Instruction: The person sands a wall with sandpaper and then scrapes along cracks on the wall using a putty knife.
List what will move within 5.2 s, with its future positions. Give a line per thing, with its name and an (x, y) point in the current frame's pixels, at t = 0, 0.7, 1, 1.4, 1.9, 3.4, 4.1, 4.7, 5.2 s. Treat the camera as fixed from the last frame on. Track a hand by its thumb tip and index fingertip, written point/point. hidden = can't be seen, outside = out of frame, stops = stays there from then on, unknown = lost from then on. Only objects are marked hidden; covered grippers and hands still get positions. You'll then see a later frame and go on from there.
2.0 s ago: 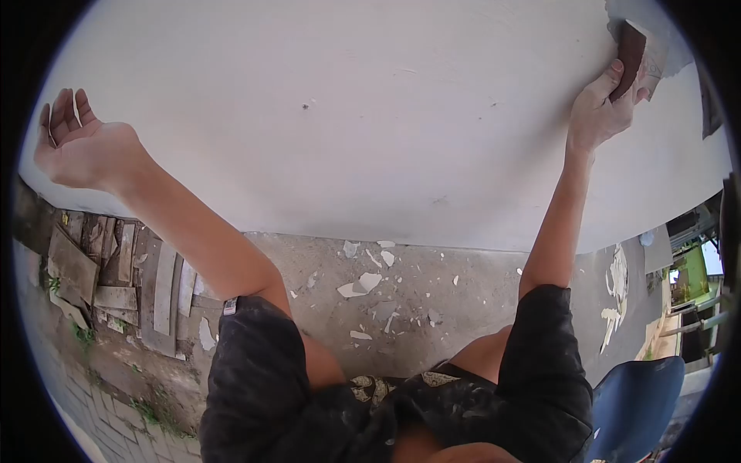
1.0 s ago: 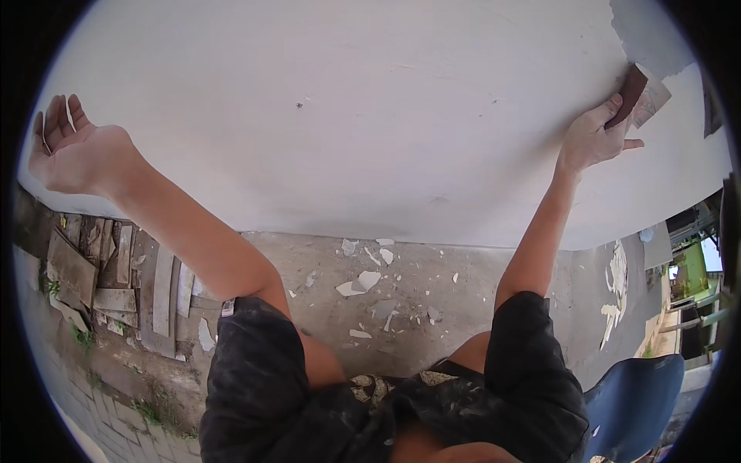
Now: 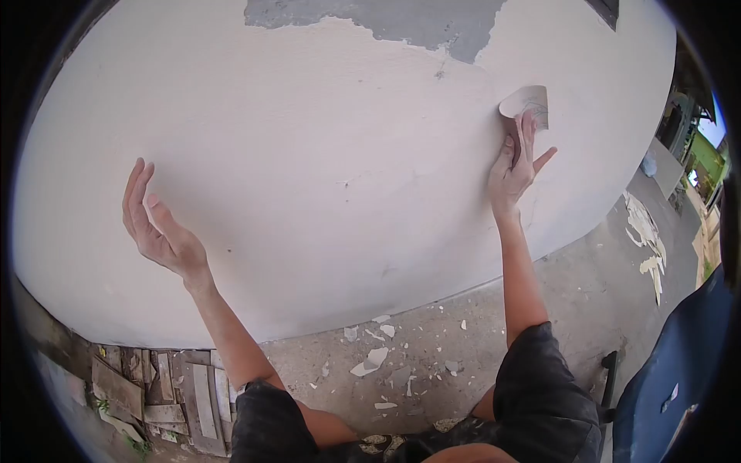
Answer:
reddish-brown sandpaper sheet with pale backing: (524, 112) (499, 53) (447, 63) (309, 78) (332, 75) (417, 181) (576, 96) (540, 88) (497, 82)
left hand: (146, 196)/(149, 163) (232, 163)/(174, 138) (174, 191)/(133, 173) (185, 198)/(136, 174) (177, 196)/(129, 186) (174, 195)/(153, 171) (152, 205)/(132, 183) (157, 189)/(131, 175) (163, 188)/(135, 172)
right hand: (513, 139)/(515, 113) (468, 74)/(486, 45) (446, 98)/(439, 65) (323, 124)/(298, 87) (353, 108)/(337, 68) (448, 158)/(423, 148) (562, 89)/(565, 71) (583, 101)/(580, 95) (595, 86)/(599, 75)

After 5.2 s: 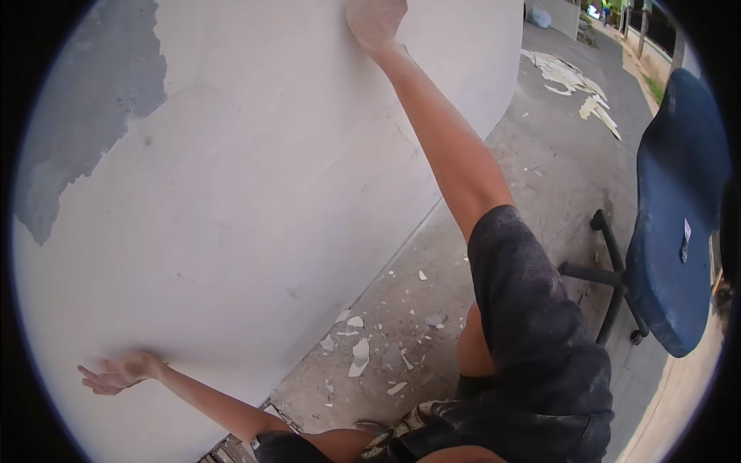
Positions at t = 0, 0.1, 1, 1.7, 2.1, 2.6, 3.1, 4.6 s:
reddish-brown sandpaper sheet with pale backing: (204, 82) (188, 98) hidden (107, 223) (182, 53) (212, 25) hidden (379, 304)
left hand: (94, 364)/(79, 363) (94, 365)/(79, 364) (97, 373)/(92, 397) (96, 374)/(92, 396) (97, 379)/(90, 391) (97, 407)/(93, 406) (99, 414)/(95, 417) (385, 310)/(377, 299)
right hand: outside (237, 111)/(213, 91) (245, 58)/(227, 38) (144, 221)/(113, 229) (178, 65)/(163, 50) (205, 37)/(187, 13) (153, 14)/outside (320, 207)/(329, 206)

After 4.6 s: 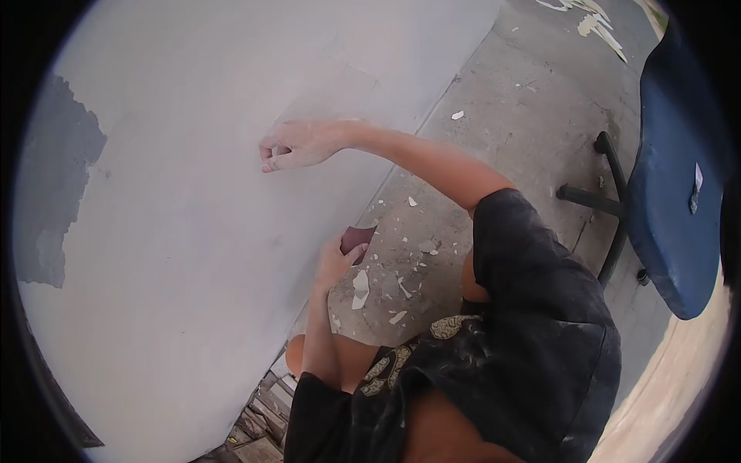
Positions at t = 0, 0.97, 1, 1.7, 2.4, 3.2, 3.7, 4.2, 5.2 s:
reddish-brown sandpaper sheet with pale backing: (358, 242) (407, 38) (430, 18) (388, 22) (310, 151) (353, 46) (361, 71) (338, 126) (325, 207)
left hand: (363, 248)/(356, 237) (105, 248)/(75, 249) (94, 255)/(65, 258) (86, 280)/(55, 283) (87, 286)/(57, 286) (88, 281)/(58, 282) stops
right hand: (261, 171)/(277, 163) (396, 26)/(394, 12) (404, 18)/(411, 3) (366, 26)/(378, 6) (292, 176)/(299, 145) (337, 42)/(355, 20) (337, 80)/(355, 59) (310, 154)/(328, 127) (303, 225)/(318, 197)

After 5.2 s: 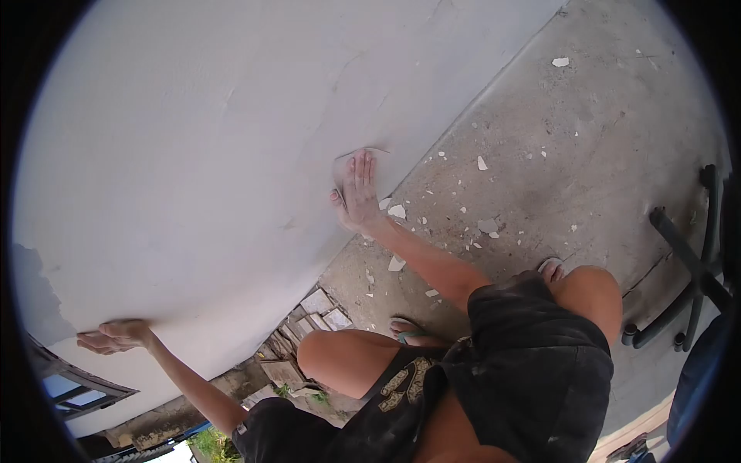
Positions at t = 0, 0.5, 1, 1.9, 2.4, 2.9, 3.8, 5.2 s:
reddish-brown sandpaper sheet with pale backing: (360, 171) (349, 164) (372, 122) (376, 110) (447, 23) outside outside outside
right hand: (330, 193)/(351, 158) (325, 188)/(347, 147) (345, 136)/(384, 97) (357, 126)/(383, 84) (423, 19)/outside outside outside outside

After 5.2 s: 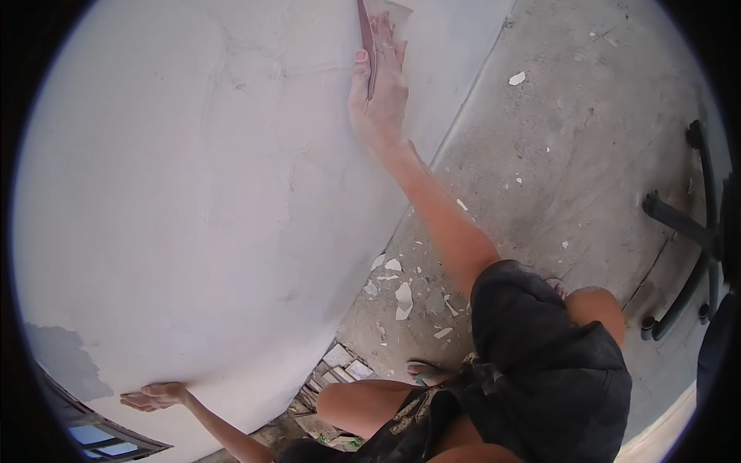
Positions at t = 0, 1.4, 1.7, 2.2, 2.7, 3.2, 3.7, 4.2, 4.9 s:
reddish-brown sandpaper sheet with pale backing: (381, 35) (380, 64) (421, 82) (427, 70) (403, 60) (390, 67) (328, 69) (266, 87) (409, 31)
right hand: (357, 56)/(362, 20) (345, 88)/(361, 51) (392, 94)/(409, 66) (381, 85)/(396, 53) (371, 74)/(398, 45) (367, 89)/(383, 62) (316, 105)/(326, 61) (279, 133)/(262, 88) (399, 56)/(397, 41)

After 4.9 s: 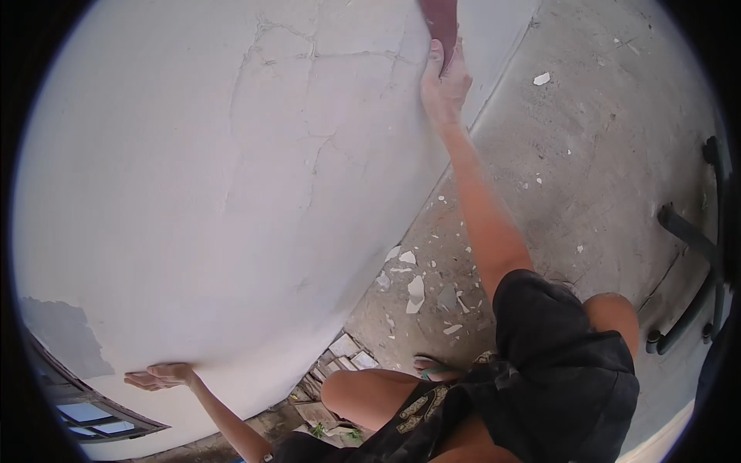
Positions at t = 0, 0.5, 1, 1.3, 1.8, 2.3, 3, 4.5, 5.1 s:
reddish-brown sandpaper sheet with pale backing: (440, 23) outside outside (169, 169) (140, 91) (175, 8) hidden (126, 294) (192, 249)
right hand: (430, 47)/(427, 33) outside outside (212, 147)/(160, 157) (187, 79)/(127, 89) outside/(159, 4) unknown

